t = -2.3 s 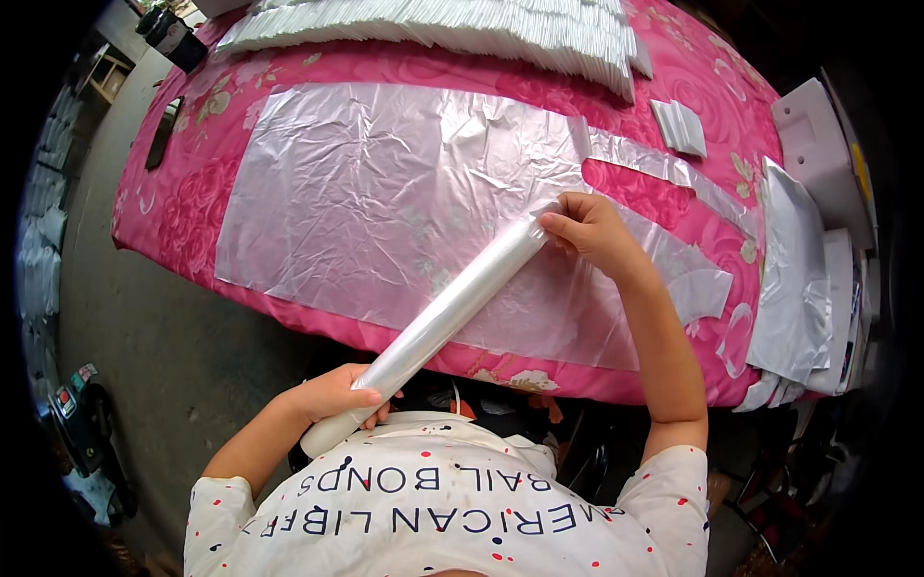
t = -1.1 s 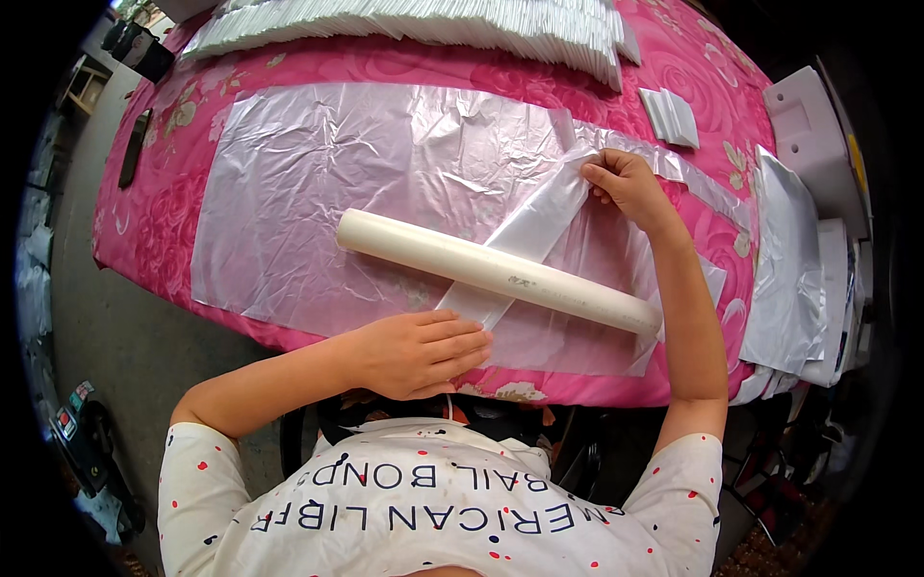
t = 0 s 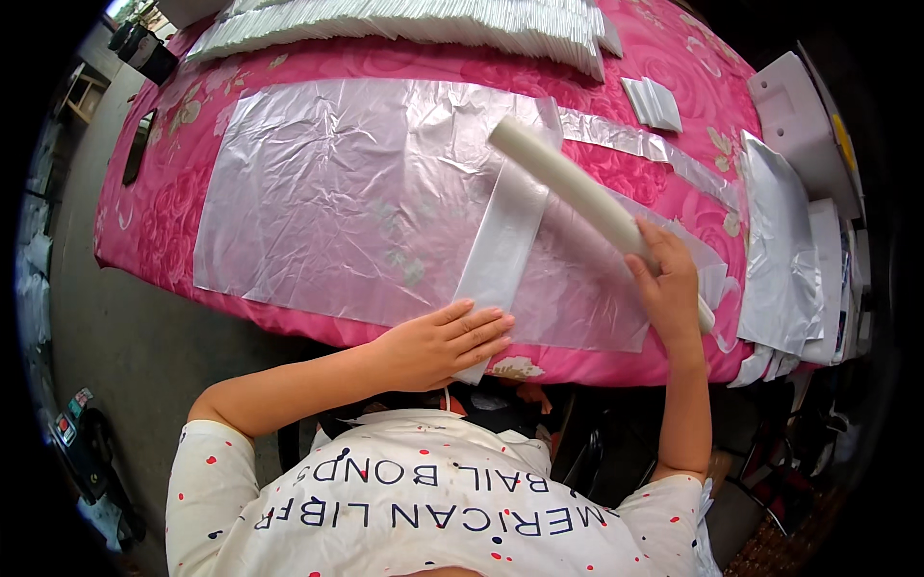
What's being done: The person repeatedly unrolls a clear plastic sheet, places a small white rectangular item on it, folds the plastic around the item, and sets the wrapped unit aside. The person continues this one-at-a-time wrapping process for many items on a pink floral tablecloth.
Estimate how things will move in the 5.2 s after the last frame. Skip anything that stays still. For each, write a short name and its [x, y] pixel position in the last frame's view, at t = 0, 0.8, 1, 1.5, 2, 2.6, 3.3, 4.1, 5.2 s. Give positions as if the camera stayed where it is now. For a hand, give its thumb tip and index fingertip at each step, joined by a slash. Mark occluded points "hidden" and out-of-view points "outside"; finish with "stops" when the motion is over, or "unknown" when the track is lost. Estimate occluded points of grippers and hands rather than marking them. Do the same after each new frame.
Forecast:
white plastic pipe: [606, 212] [507, 138] [506, 146] stops
clear plastic bag: [500, 257] [494, 257] [487, 270] [488, 281] [499, 216] [500, 222] [496, 272] [500, 240] [461, 361]
left hand: [456, 377]/[503, 340] [466, 392]/[504, 364] [454, 385]/[486, 361] [460, 343]/[488, 288] [501, 329]/[495, 242] [475, 313]/[488, 267] [468, 343]/[489, 306] [477, 258]/[454, 190] [450, 382]/[464, 326]
right hand: [632, 259]/[640, 218] [533, 155]/[523, 116] [528, 253]/[499, 217] [517, 311]/[503, 290] [518, 259]/[523, 265] [515, 284]/[503, 237] [521, 308]/[507, 289] [514, 250]/[521, 267] [495, 351]/[498, 317]

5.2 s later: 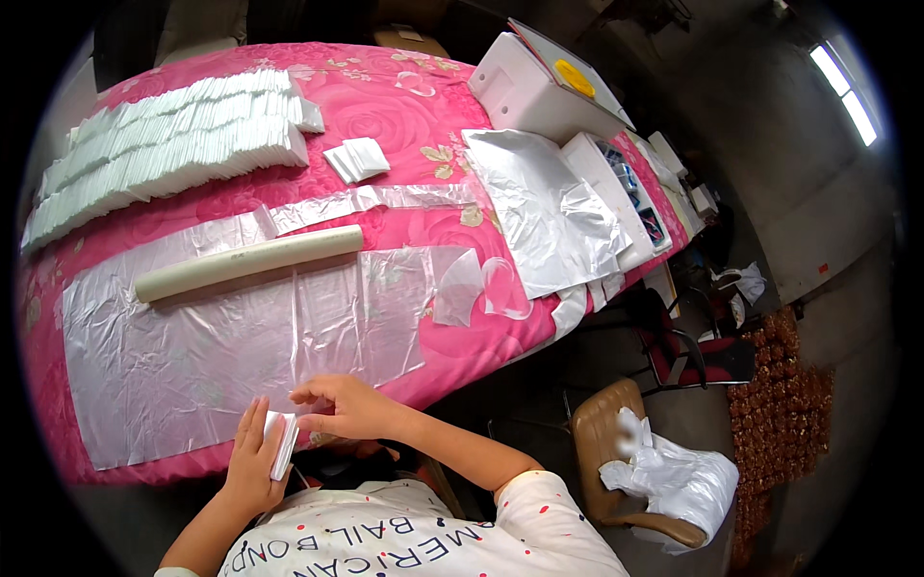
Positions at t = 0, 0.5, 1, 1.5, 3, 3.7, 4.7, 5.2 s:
white plastic pipe: [245, 261] [245, 261] [245, 261] [246, 325] [292, 344] [291, 349] [279, 352] [269, 348]
clear plastic bag: [280, 444] [326, 240] [367, 157] stops
clear plastic bag: [238, 339] [238, 339] [238, 339] [238, 339] [255, 324] [250, 341] [234, 331] [234, 331]
left hand: [293, 466]/[277, 418] [255, 415]/[246, 372] [265, 417]/[255, 373] [294, 377]/[271, 325] [351, 404]/[340, 357] [129, 390]/[125, 369] [274, 372]/[261, 327] [270, 374]/[256, 327]
right hand: [303, 426]/[296, 400] [340, 253]/[337, 241] [385, 182]/[381, 154] [355, 370]/[345, 332] [420, 331]/[427, 324] [422, 297]/[443, 265] [273, 336]/[306, 353] [391, 164]/[375, 158]

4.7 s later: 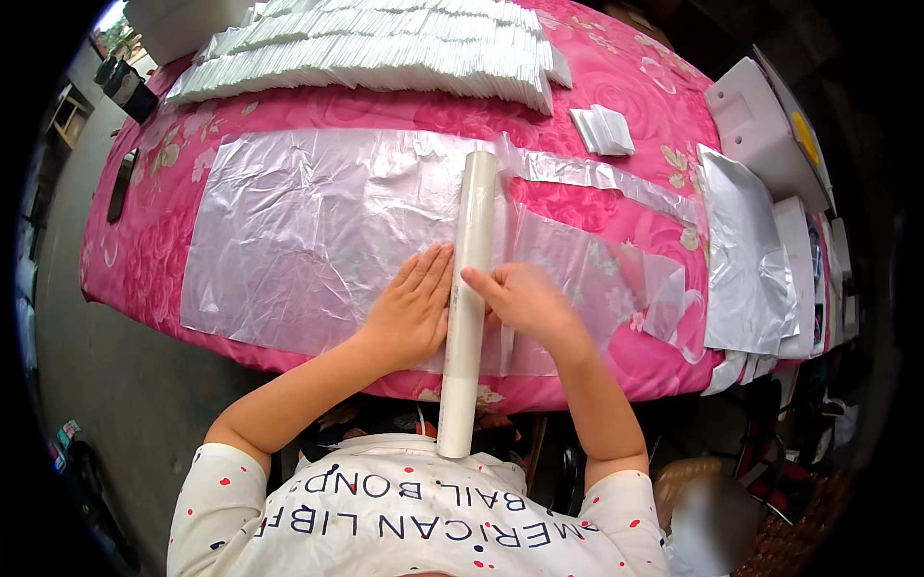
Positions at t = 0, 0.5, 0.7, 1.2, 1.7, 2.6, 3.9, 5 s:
white plastic pipe: [468, 296] [470, 294] [470, 294] [470, 294] [458, 308] [261, 278] [352, 257] [344, 411]
clear plastic bag: [404, 245] [403, 244] [404, 240] [385, 238] [290, 231] [237, 252] [345, 222] [528, 253]
right hand: [464, 275]/[486, 303] [630, 147]/[615, 134] [708, 146]/[697, 130] [257, 220]/[268, 195] [450, 304]/[443, 257] [279, 309]/[260, 269] [324, 211]/[345, 191] [609, 177]/[606, 182]

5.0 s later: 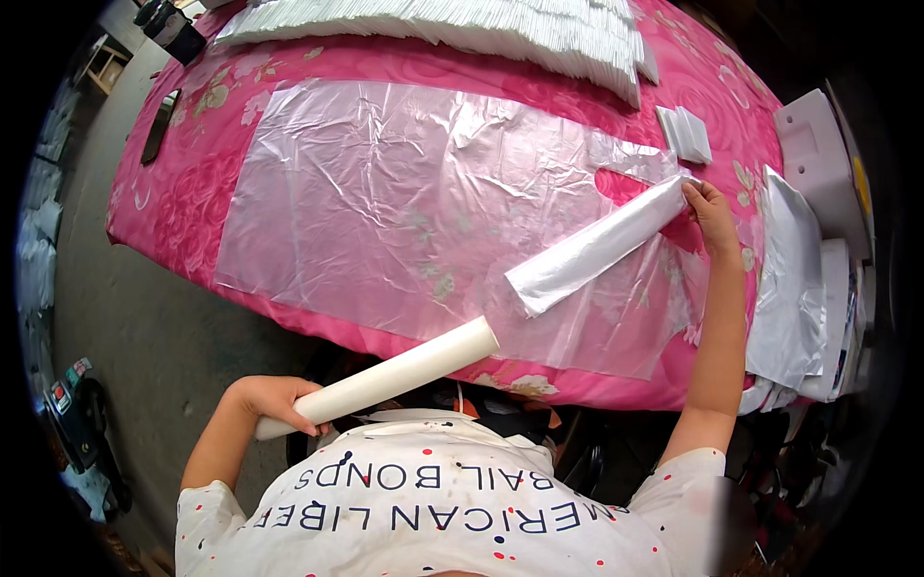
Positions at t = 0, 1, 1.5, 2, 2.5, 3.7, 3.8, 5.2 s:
white plastic pipe: [383, 381] [515, 283] [651, 229] [538, 263] [564, 154] stops
clear plastic bag: [599, 245] [544, 231] [517, 255] [508, 280] [510, 278] [529, 240] [527, 251] [525, 225]
left hand: [319, 439]/[341, 418] [483, 413]/[511, 341] [491, 416]/[519, 353] [472, 388]/[506, 359] [458, 383]/[490, 364] [491, 316]/[501, 260] [486, 312]/[502, 269] [516, 349]/[517, 265]
right hand: [683, 182]/[678, 185] [611, 157]/[616, 142] [646, 266]/[663, 231] [571, 286]/[563, 242] [551, 302]/[519, 271] [536, 302]/[531, 280] [537, 307]/[530, 283] [548, 262]/[561, 245]

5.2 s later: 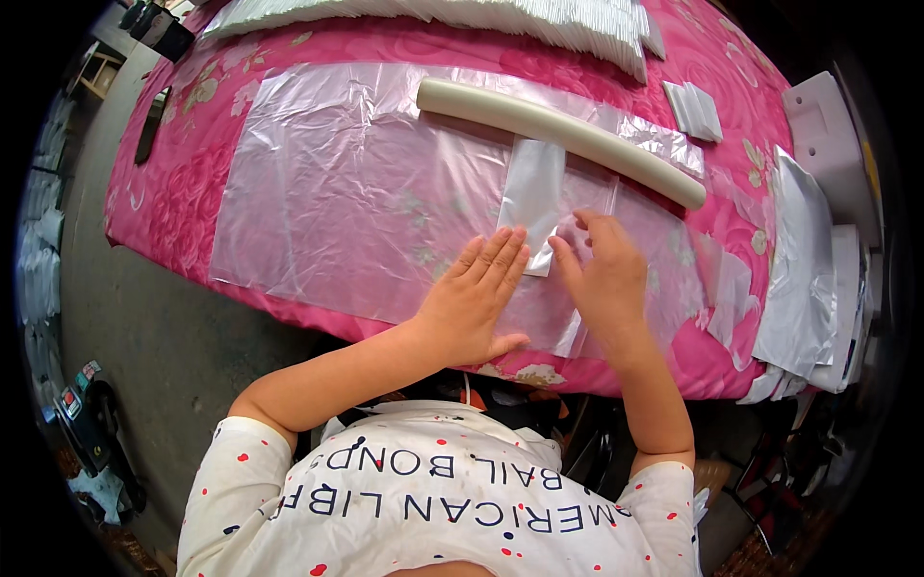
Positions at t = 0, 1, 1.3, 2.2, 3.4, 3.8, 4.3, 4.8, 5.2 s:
clear plastic bag: [531, 206] [537, 206] [538, 215] [528, 265] [523, 270] [524, 273] [522, 283] [529, 253] [529, 245]
left hand: [524, 337]/[523, 248] [497, 285]/[512, 264] [499, 294]/[508, 282] [521, 264]/[554, 211] [472, 351]/[491, 334] [475, 349]/[490, 332] [471, 330]/[505, 305] [494, 265]/[485, 205] [499, 253]/[492, 188]
right hand: [556, 245]/[570, 228] [543, 274]/[541, 229] [562, 268]/[543, 241] [481, 381]/[470, 319] [540, 328]/[529, 298] [549, 323]/[529, 299] [542, 326]/[530, 306] [545, 266]/[548, 276] [540, 245]/[548, 269]

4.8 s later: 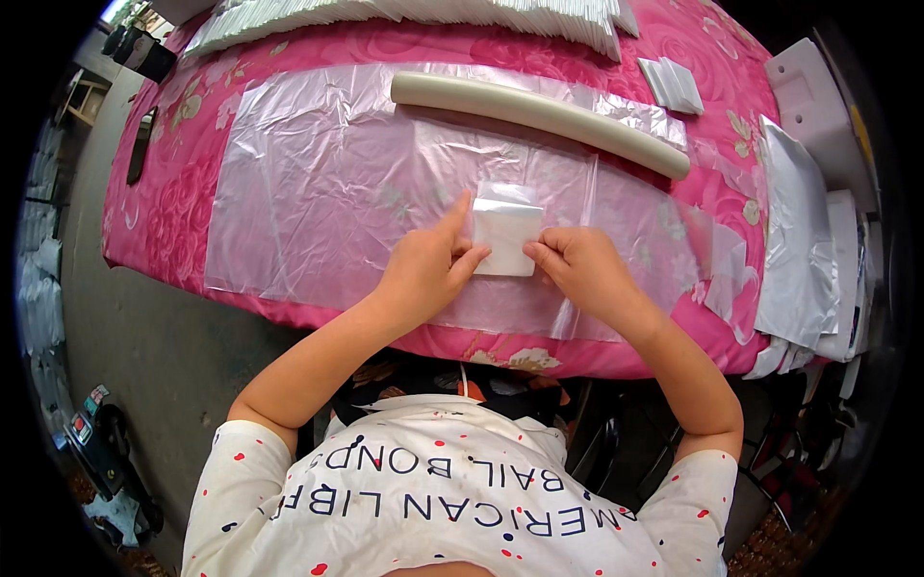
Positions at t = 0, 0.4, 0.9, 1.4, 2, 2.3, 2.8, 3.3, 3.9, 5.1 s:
white plastic pipe: [546, 114] [546, 114] [546, 114] [546, 114] [546, 114] [546, 114] [546, 114] [546, 114] [528, 166] [538, 236]
clear plastic bag: [507, 235] [506, 228] [510, 226] [512, 225] [502, 200] [419, 286] [441, 328] [683, 92] [695, 86] [695, 86]
clear plastic bag: [416, 192] [416, 192] [416, 192] [416, 192] [416, 192] [416, 192] [416, 192] [416, 192] [416, 192] [472, 191]
left hand: [477, 253]/[465, 194] [481, 240]/[468, 176] [530, 300]/[511, 207] [530, 296]/[501, 193] [407, 388]/[439, 342] [407, 369]/[420, 361] [401, 355]/[408, 338] [422, 354]/[433, 335] [517, 277]/[522, 210] [538, 301]/[551, 250]
right hand: [529, 249]/[533, 260] [523, 230]/[534, 254] [527, 251]/[535, 257] [540, 252]/[557, 228] [452, 222]/[488, 158] [384, 325]/[414, 245] [475, 306]/[476, 298] [699, 102]/[706, 103] [569, 261]/[583, 204] [747, 280]/[747, 275]

